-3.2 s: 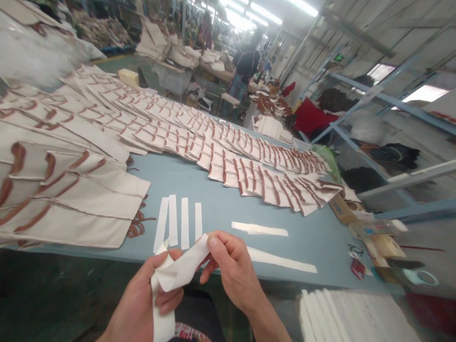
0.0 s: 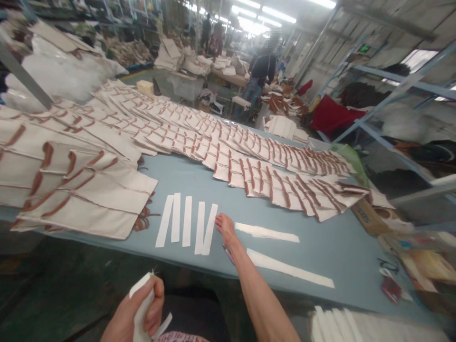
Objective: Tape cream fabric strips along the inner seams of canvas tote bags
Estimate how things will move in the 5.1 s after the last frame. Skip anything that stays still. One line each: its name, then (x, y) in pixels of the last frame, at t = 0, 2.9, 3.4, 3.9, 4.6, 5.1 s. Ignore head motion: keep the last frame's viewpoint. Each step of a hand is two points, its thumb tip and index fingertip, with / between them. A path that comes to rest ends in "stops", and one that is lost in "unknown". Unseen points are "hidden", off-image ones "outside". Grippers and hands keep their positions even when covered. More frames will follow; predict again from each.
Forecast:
bundle of cream fabric strips: (142, 309) hidden hidden (182, 265) (190, 265) (185, 265)
cream fabric strip: hidden (242, 189) (228, 209) (232, 213) (227, 226) (227, 226)
right hand: (218, 212)/(218, 212) (240, 181)/(241, 182) (231, 207)/(229, 210) (231, 207)/(229, 210) (229, 242)/(232, 242) (230, 257)/(231, 260)

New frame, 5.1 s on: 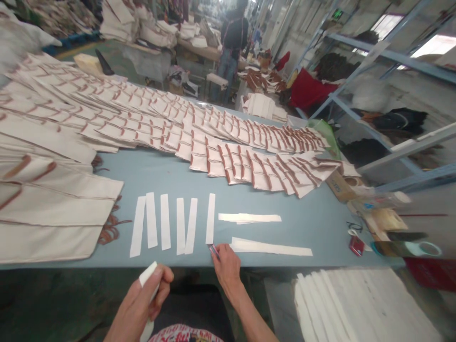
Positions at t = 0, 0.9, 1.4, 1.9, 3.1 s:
bundle of cream fabric strips: (149, 287) hidden hidden (12, 298) hidden
pink thread snips: (215, 251) (185, 246) (186, 188) stops
right hand: (214, 251)/(216, 253) (177, 242)/(180, 253) (179, 190)/(184, 187) (181, 185)/(182, 183) (108, 275)/(100, 299)

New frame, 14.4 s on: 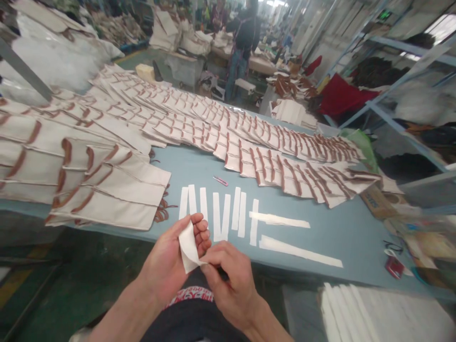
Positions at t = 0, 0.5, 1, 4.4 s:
bundle of cream fabric strips: hidden (197, 253) (185, 257) (145, 191)
cream fabric strip: (198, 260) (214, 250) (201, 228) (206, 153)
right hand: (205, 262)/(201, 272) (229, 241)/(222, 250) (211, 196)/(214, 211) (154, 193)/(150, 200)

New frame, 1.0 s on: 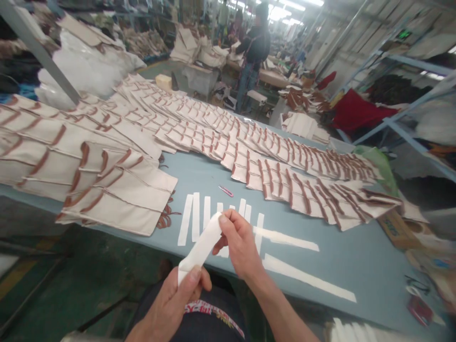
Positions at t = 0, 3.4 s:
bundle of cream fabric strips: (184, 276) (150, 199)
cream fabric strip: (203, 244) (214, 165)
left hand: (196, 265)/(202, 295) (156, 184)/(159, 179)
right hand: (216, 213)/(217, 228) (159, 203)/(154, 209)

